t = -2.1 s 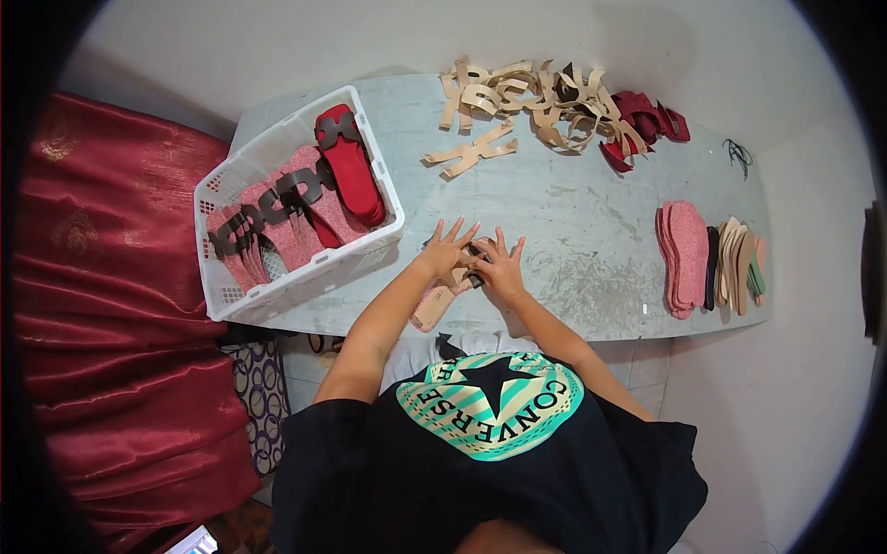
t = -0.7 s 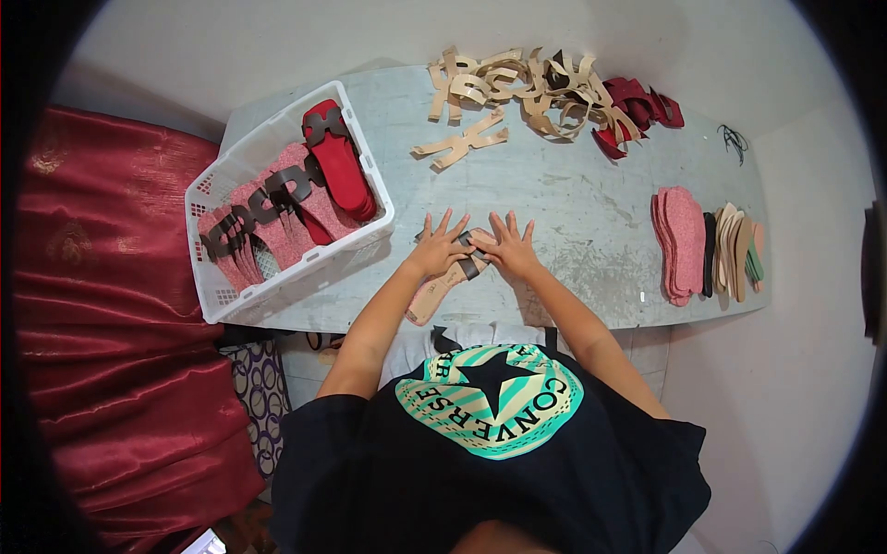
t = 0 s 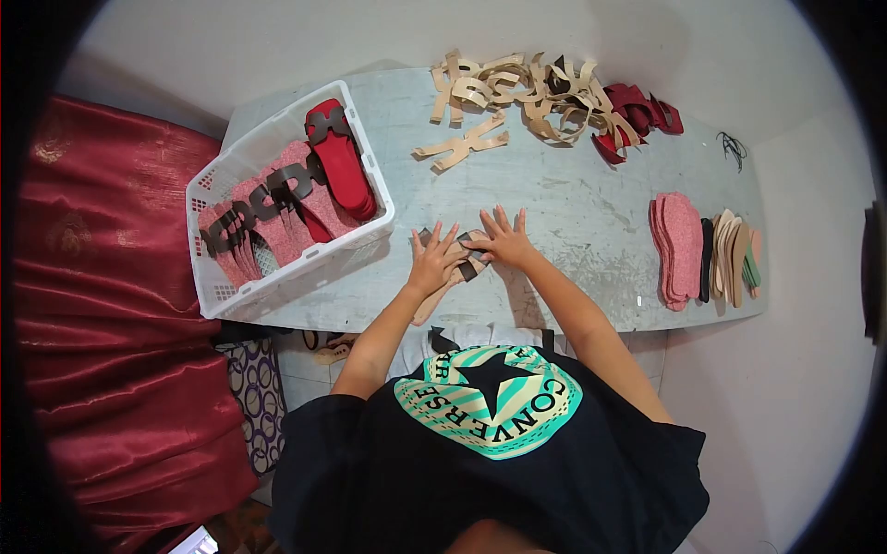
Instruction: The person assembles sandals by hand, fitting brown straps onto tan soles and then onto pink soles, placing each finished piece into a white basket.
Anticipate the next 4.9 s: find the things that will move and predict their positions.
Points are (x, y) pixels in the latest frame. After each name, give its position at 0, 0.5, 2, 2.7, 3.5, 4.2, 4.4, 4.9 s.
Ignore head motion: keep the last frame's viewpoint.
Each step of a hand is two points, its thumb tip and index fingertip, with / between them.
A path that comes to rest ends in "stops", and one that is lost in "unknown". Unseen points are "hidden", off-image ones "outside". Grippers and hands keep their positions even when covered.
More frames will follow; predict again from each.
pink sandal sole with tan underside and brown strap: (450, 274) (446, 270) (436, 258) stops
left hand: (457, 263)/(467, 255) (458, 260)/(457, 254) (457, 247)/(449, 208) unknown
right hand: (481, 263)/(464, 243) (481, 261)/(463, 242) (477, 262)/(468, 239) (479, 265)/(461, 260) (482, 265)/(457, 269) stops

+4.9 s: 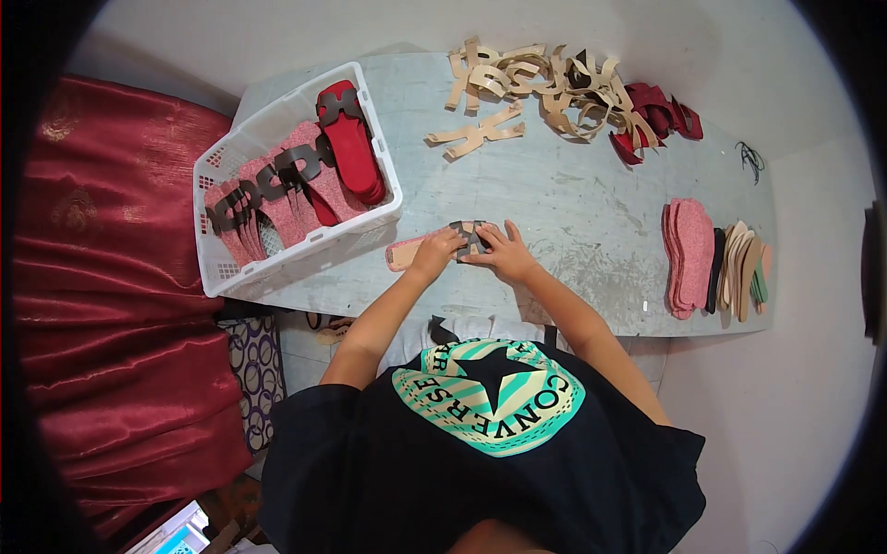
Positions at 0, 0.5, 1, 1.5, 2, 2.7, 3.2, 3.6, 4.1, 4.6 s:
pink sandal sole with tan underside and brown strap: (443, 247) (442, 246) (441, 246) (440, 246) (441, 246) (443, 249) (446, 274) (433, 297) (423, 301) (386, 293)
left hand: (455, 249)/(464, 240) (453, 254)/(465, 240) (452, 256)/(465, 242) (466, 266)/(463, 241) (466, 264)/(462, 241) (477, 261)/(467, 240) (464, 275)/(467, 260) (456, 289)/(449, 269) (443, 293)/(431, 266) (399, 286)/(388, 248)
right hand: (486, 261)/(465, 259) (486, 260)/(465, 259) (488, 258)/(465, 259) (486, 261)/(468, 257) (489, 255)/(479, 239) (490, 249)/(479, 237) (495, 272)/(486, 258) (478, 285)/(469, 272) (460, 293)/(446, 267) (419, 273)/(404, 255)

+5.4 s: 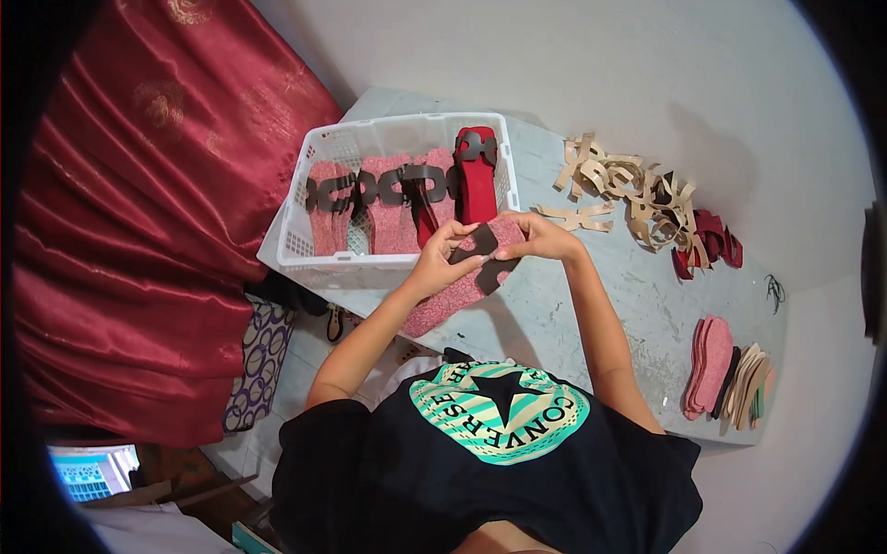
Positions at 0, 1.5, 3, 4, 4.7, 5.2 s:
pink sandal sole with tan underside and brown strap: (464, 274) (482, 169) stops
left hand: (481, 259)/(475, 231) (477, 145)/(459, 137) (464, 138)/(454, 136) (467, 153)/(464, 145) (467, 152)/(465, 138) (469, 151)/(467, 136)
right hand: (500, 256)/(486, 237) (469, 225)/(481, 197) (473, 225)/(482, 202) stops

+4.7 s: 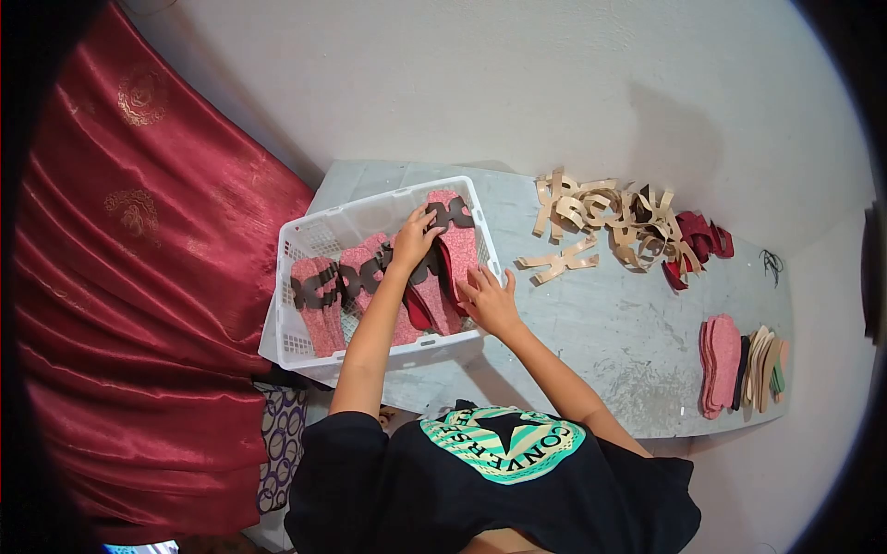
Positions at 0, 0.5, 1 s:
left hand: (440, 228)/(435, 212) (441, 228)/(436, 212) (517, 277)/(521, 261)
right hand: (463, 305)/(461, 283) (464, 304)/(463, 282) (528, 308)/(532, 287)

